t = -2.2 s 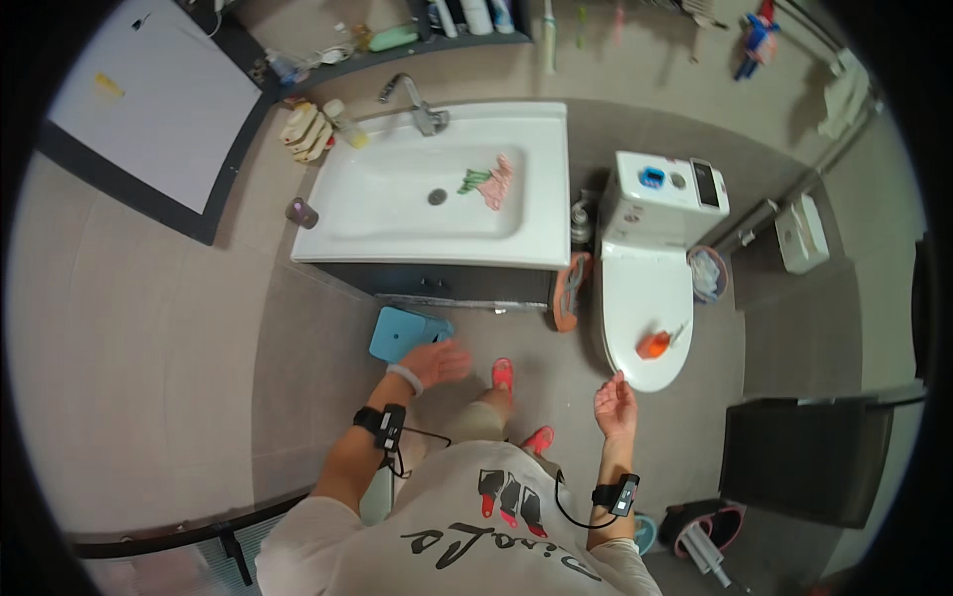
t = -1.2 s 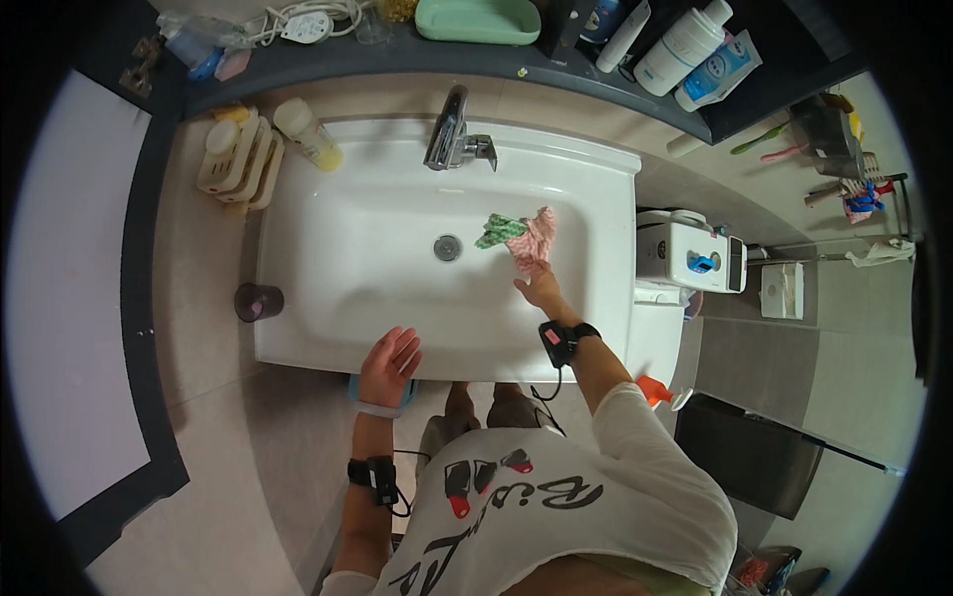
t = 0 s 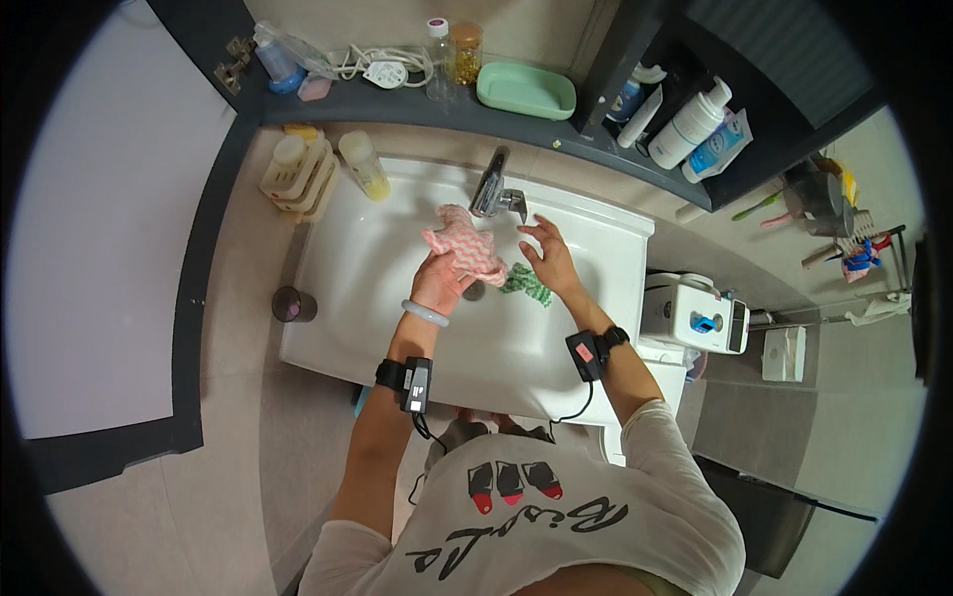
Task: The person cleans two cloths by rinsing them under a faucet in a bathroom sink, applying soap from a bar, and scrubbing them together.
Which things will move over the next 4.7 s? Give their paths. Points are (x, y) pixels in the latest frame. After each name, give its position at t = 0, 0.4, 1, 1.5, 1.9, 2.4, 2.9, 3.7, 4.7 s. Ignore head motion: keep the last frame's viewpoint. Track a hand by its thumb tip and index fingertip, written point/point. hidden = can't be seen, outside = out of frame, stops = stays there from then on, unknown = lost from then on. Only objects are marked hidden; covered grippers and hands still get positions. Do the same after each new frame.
left hand: (452, 251)/(458, 237) (467, 245)/(473, 234) stops
right hand: (523, 245)/(522, 231) (522, 227)/(517, 212) (523, 221)/(522, 213) (520, 216)/(520, 218) (521, 219)/(521, 218) (525, 217)/(518, 211) (523, 226)/(514, 234) (520, 214)/(528, 223) (521, 219)/(524, 221)

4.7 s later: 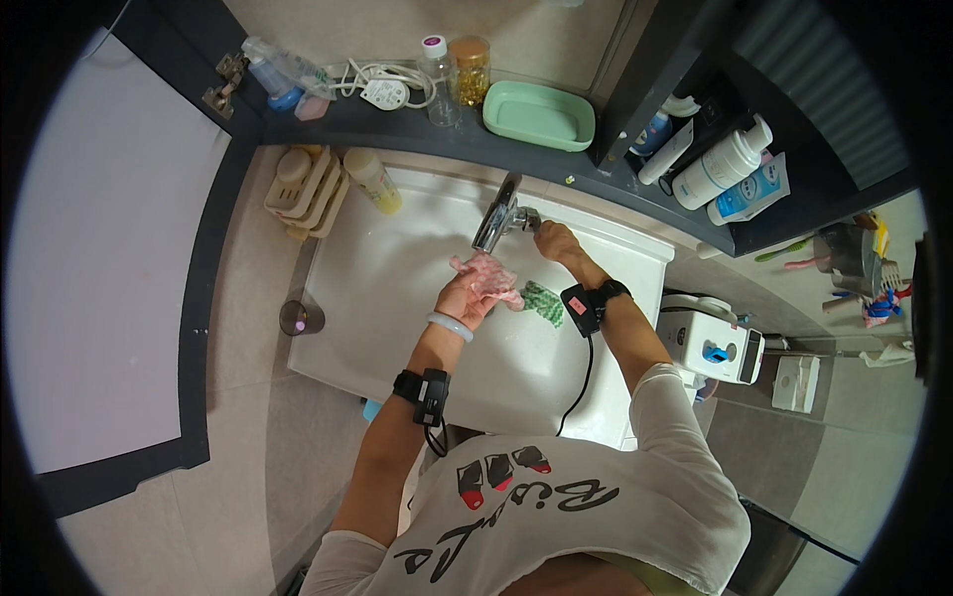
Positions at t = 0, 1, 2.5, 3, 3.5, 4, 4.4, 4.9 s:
left hand: (477, 269)/(482, 263) (464, 242)/(488, 248) (474, 249)/(491, 248) (489, 263)/(497, 246) (470, 248)/(482, 245) (485, 252)/(503, 250) (487, 249)/(496, 245) (485, 244)/(487, 252)
right hand: (537, 235)/(540, 236) (538, 237)/(528, 258) (481, 253)/(476, 241) (496, 239)/(487, 231) (474, 255)/(470, 243) (489, 249)/(496, 235) (552, 293)/(549, 291) (541, 314)/(548, 307)

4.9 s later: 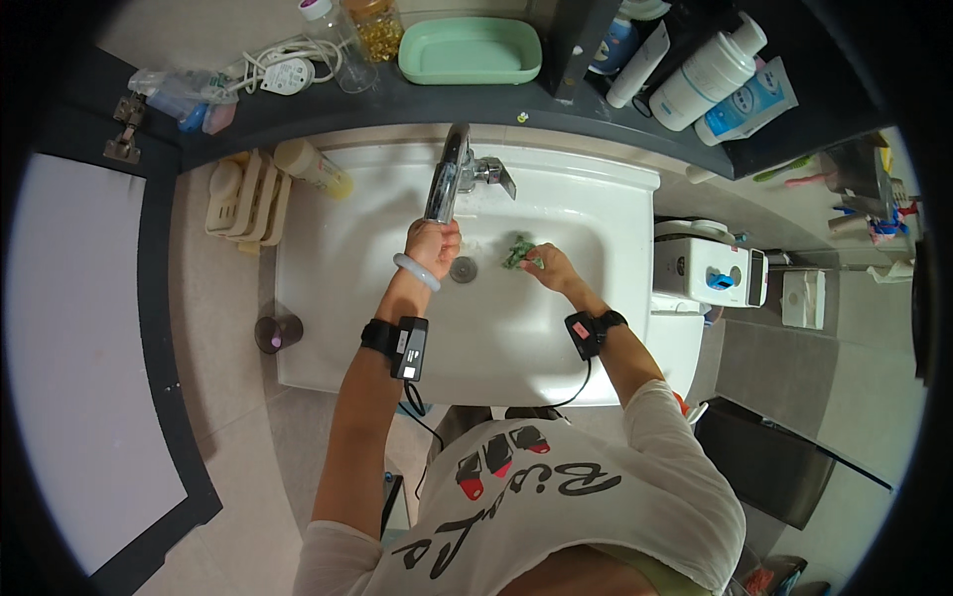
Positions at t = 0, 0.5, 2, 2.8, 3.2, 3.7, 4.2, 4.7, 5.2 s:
pink patterned cloth: hidden hidden (425, 248) (436, 258) stops
green patterned cloth: (521, 252) (490, 250) (444, 259) (449, 242) (455, 241) (453, 253) stops
left hand: (446, 208)/(451, 216) (426, 217)/(432, 225) (418, 213)/(440, 220) (440, 220)/(443, 221) (443, 223)/(444, 222) (440, 230)/(443, 227) (439, 226)/(445, 225) (433, 223)/(452, 225) (438, 222)/(442, 223)
right hand: (526, 268)/(533, 258) (501, 239)/(498, 223) (457, 206)/(446, 214) (494, 190)/(507, 197) (510, 186)/(515, 187) stops

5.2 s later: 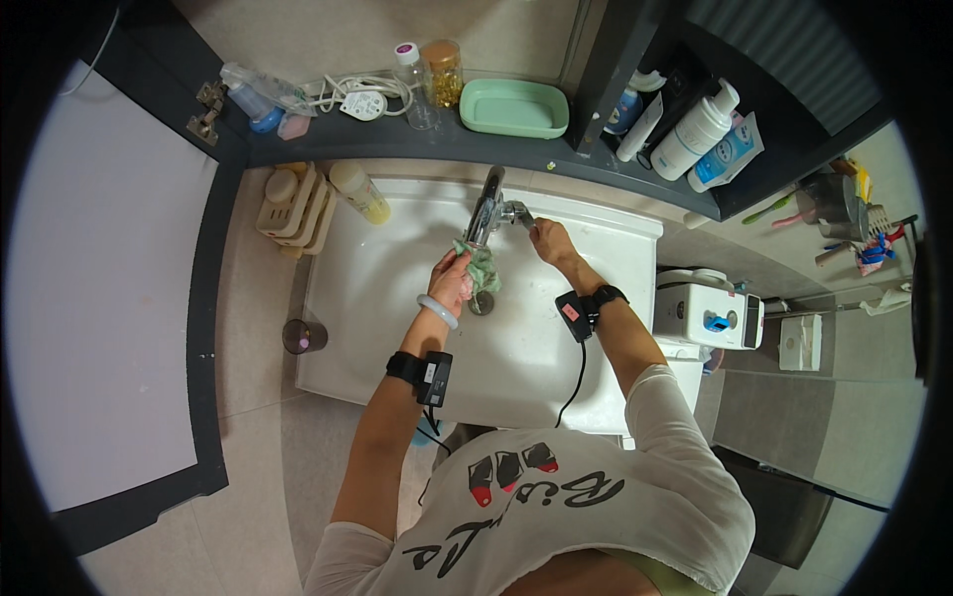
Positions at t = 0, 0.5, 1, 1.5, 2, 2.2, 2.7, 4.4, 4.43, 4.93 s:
left hand: (469, 252)/(472, 254) (469, 255)/(470, 255) (459, 250)/(469, 251) (469, 259)/(474, 251) (469, 267)/(475, 260) (469, 263)/(475, 255) (462, 260)/(468, 255) (450, 260)/(466, 264) (451, 261)/(469, 266) (468, 248)/(479, 265)
right hand: (531, 229)/(536, 230) (526, 229)/(534, 230) (511, 256)/(491, 247) (473, 262)/(473, 251) (472, 255)/(473, 248) (474, 255)/(468, 251) (467, 260)/(471, 249) (477, 265)/(480, 260) (469, 269)/(473, 264) (470, 243)/(471, 259)

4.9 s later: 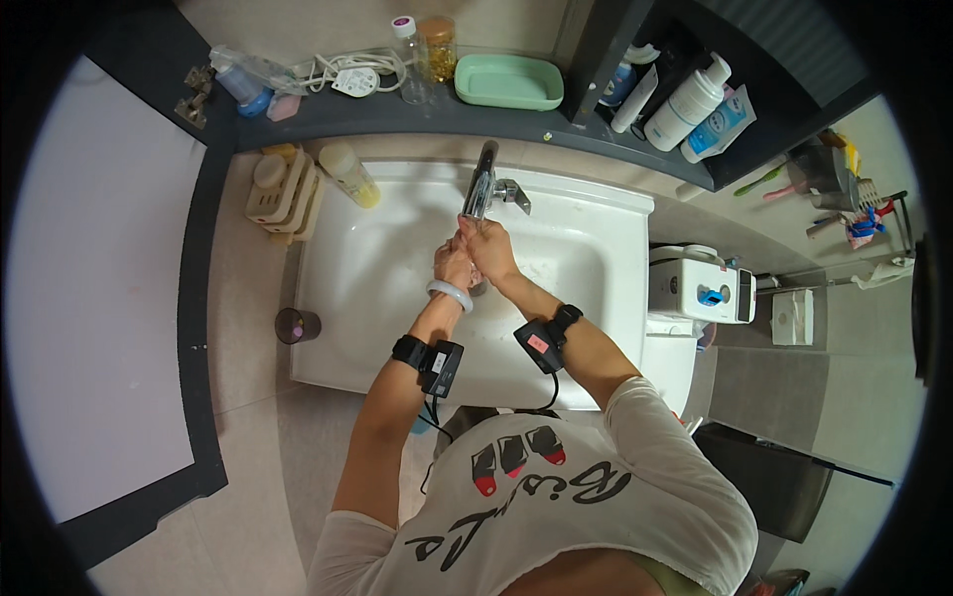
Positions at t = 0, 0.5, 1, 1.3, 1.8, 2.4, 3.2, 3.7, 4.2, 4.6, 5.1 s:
pink patterned cloth: (471, 257) (472, 249) (466, 253) (468, 254) (469, 253) (490, 278) (472, 272) (444, 245) (440, 244) (370, 278) (346, 329)
green patterned cloth: (462, 244) (452, 240) (444, 239) (444, 235) (438, 241) (470, 246) (500, 227) (473, 256) (469, 257) (396, 277) (371, 332)
left hand: (460, 227)/(472, 244) (462, 248)/(461, 239) (457, 255)/(452, 239) (456, 247)/(451, 232) (446, 257)/(444, 246) (452, 233)/(474, 238) (440, 254)/(469, 253) (432, 234)/(450, 226) (432, 233)/(446, 228) (359, 266)/(376, 262) (335, 325)/(345, 316)
right hand: (462, 221)/(464, 238) (477, 225)/(476, 229) (480, 228)/(474, 222) (486, 227)/(482, 225) (491, 219)/(487, 220) (473, 255)/(459, 244) (495, 225)/(485, 221) (521, 240)/(510, 238) (518, 210)/(520, 202) (407, 259)/(396, 245) (293, 254)/(285, 238)

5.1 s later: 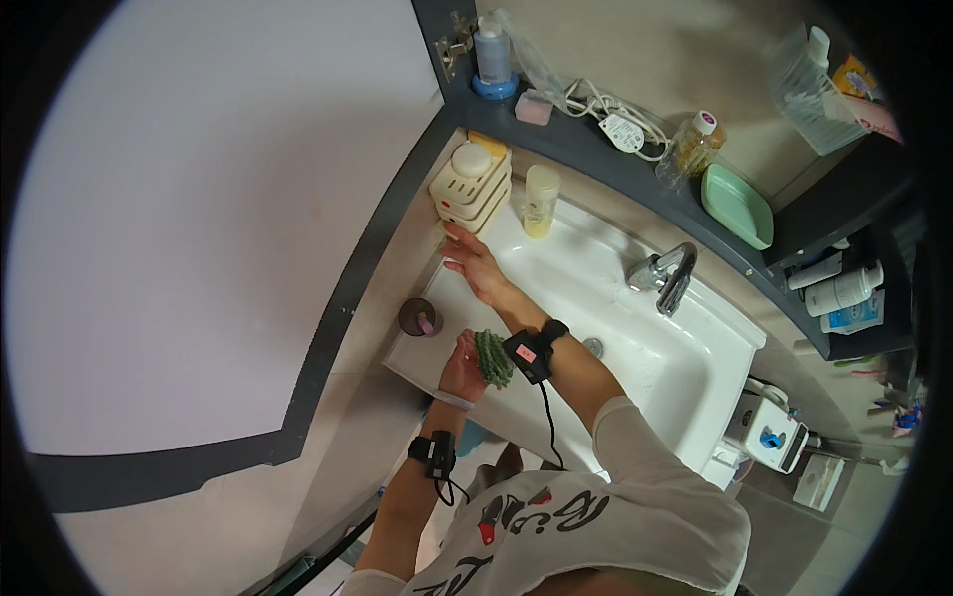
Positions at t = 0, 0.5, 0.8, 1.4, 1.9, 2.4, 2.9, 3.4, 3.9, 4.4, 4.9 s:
pink patterned cloth: (469, 344) (470, 306) (466, 303) hidden hidden (577, 299) (584, 307) (582, 310) (581, 313) (597, 321) (588, 324)
green patterned cloth: (493, 358) (496, 316) (496, 316) (568, 325) (604, 331) (593, 314) (582, 296) (591, 304) (579, 302) (594, 307) (585, 309)
yellow soap bar: hidden (487, 231) (494, 229) (548, 316) (579, 345) (584, 327) (588, 310) (592, 293) (581, 294) (582, 302) (572, 300)
left hand: (460, 335)/(475, 332) (462, 293)/(479, 292) (448, 298)/(469, 284) (532, 304)/(553, 293) (578, 338)/(586, 318) (564, 315)/(584, 306) (578, 314)/(595, 302) (587, 320)/(601, 303) (577, 320)/(594, 304) (574, 316)/(591, 303) (563, 307)/(585, 304)
right hand: (451, 249)/(446, 228) (491, 244)/(491, 247) (492, 234)/(492, 237) (587, 329)/(574, 329) (608, 332)/(597, 318) (572, 333)/(588, 297) (578, 329)/(592, 298) (587, 322)/(600, 294) (576, 338)/(591, 301) (571, 364)/(584, 323) (568, 378)/(580, 337)

